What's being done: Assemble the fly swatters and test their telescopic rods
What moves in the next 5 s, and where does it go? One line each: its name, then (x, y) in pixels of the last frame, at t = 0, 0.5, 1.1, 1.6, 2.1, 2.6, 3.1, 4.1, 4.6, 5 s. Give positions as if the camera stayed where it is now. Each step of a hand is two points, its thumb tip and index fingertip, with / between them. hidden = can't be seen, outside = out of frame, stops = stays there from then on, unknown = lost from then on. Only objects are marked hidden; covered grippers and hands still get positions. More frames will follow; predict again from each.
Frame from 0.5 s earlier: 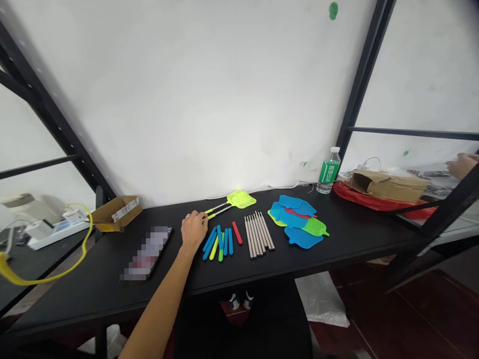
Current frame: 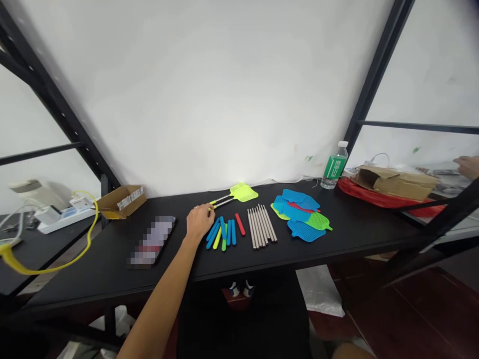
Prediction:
blue swatter handle: (212, 230) (212, 230) (208, 232) (205, 212) (210, 212) stops
metal telescopic rod: (251, 228) (251, 228) (251, 228) (250, 219) (235, 196) (235, 197) (235, 199) (231, 199) stops
left hand: (211, 211)/(213, 210) (217, 218)/(216, 222) (217, 218)/(216, 221) (213, 209)/(214, 209) (216, 210)/(220, 205) (219, 210)/(219, 206) stops

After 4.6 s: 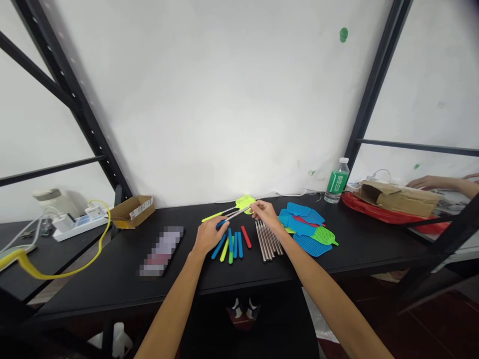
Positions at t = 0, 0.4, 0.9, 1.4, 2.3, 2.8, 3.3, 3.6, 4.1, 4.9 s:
blue swatter head: (299, 210) (299, 210) (299, 210) (299, 210) (299, 210) (300, 207) (301, 207) (303, 207) (307, 204) (266, 198)
right hand: (251, 205)/(251, 210) (248, 208)/(248, 213) (247, 210)/(249, 218) (248, 209)/(252, 222) (288, 211)/(305, 196) (291, 209)/(308, 198) (290, 210)/(309, 204) (291, 207)/(311, 204) (302, 199)/(314, 202) (263, 193)/(270, 196)

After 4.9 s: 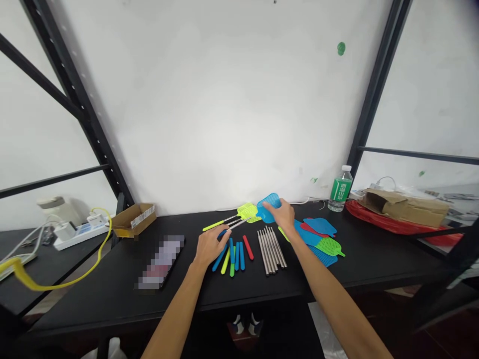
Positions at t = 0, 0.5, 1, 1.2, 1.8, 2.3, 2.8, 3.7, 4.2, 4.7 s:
blue swatter handle: (222, 233) (222, 235) (222, 234) (222, 235) (222, 235) (222, 235) (222, 235) (224, 224) stops
metal telescopic rod: (238, 223) (240, 226) (239, 225) (239, 226) (240, 226) (239, 226) (240, 226) (246, 217) stops
blue swatter head: (269, 207) (264, 218) (263, 217) (264, 217) (266, 216) (266, 217) (266, 216) (273, 213) stops
left hand: (228, 231)/(229, 228) (230, 234)/(230, 229) (229, 233)/(231, 228) (229, 233)/(231, 228) (230, 233)/(231, 229) (230, 233)/(231, 229) (230, 233)/(231, 229) (217, 223)/(215, 219) (209, 223)/(214, 237) (212, 224)/(212, 239)
right hand: (266, 202)/(273, 204) (262, 210)/(271, 214) (266, 208)/(270, 211) (267, 207)/(270, 211) (267, 208)/(269, 211) (266, 209)/(275, 214) (266, 208)/(272, 212) (276, 203)/(276, 206) stops

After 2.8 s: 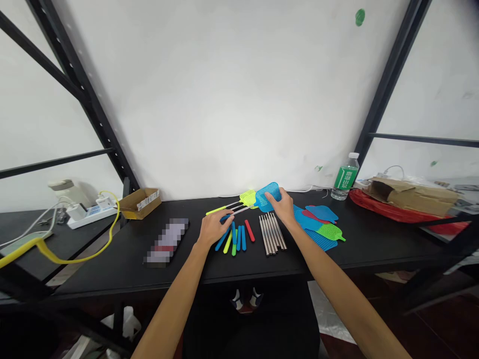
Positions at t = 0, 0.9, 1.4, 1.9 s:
blue swatter handle: (225, 218) (226, 208) stops
metal telescopic rod: (242, 210) (248, 202) stops
left hand: (232, 216)/(233, 213) (220, 207)/(218, 203) (211, 206)/(217, 220) (215, 207)/(215, 221)
right hand: (268, 193)/(274, 197) (278, 189)/(278, 192) stops

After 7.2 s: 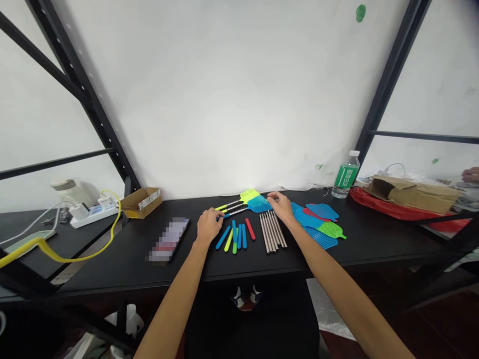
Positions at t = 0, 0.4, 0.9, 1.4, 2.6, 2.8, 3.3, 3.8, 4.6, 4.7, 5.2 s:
blue swatter handle: (223, 237) (223, 237) (223, 237) (223, 240) (227, 227) (226, 224) (224, 213) (223, 211) (225, 216) stops
metal telescopic rod: (264, 233) (264, 233) (264, 233) (264, 235) (253, 230) (254, 228) (253, 216) (248, 206) stops
left hand: (220, 217)/(224, 216) (221, 214)/(222, 214) (235, 222)/(226, 229) (234, 224)/(228, 229) (228, 215)/(227, 219) (227, 213)/(226, 217) (225, 210)/(227, 214) (227, 212)/(229, 208) (233, 215)/(232, 214) stops
right hand: (270, 198)/(268, 197) (269, 199)/(267, 198) (260, 209)/(259, 211) (257, 216)/(261, 215) (259, 204)/(271, 215) (260, 201)/(271, 213) (265, 195)/(269, 204) (268, 191)/(265, 199) (267, 195)/(255, 198) (267, 195)/(255, 198) (268, 195)/(260, 197)

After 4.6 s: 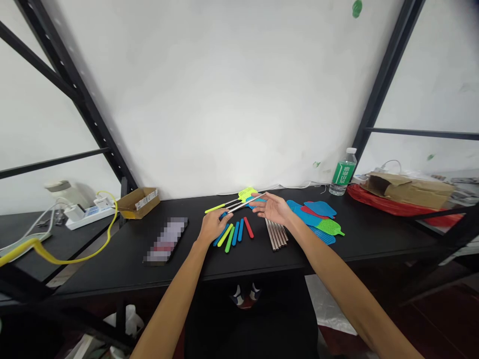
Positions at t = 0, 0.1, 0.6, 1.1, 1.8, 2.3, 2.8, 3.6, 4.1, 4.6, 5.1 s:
right hand: (265, 193)/(253, 196) (265, 194)/(253, 197) (266, 193)/(258, 196) (259, 197)/(256, 197) (262, 194)/(260, 194) (261, 195)/(259, 197) (260, 197)/(258, 199) (257, 201)/(255, 203) (255, 204)/(255, 208) (255, 205)/(256, 210) (255, 206)/(254, 206)

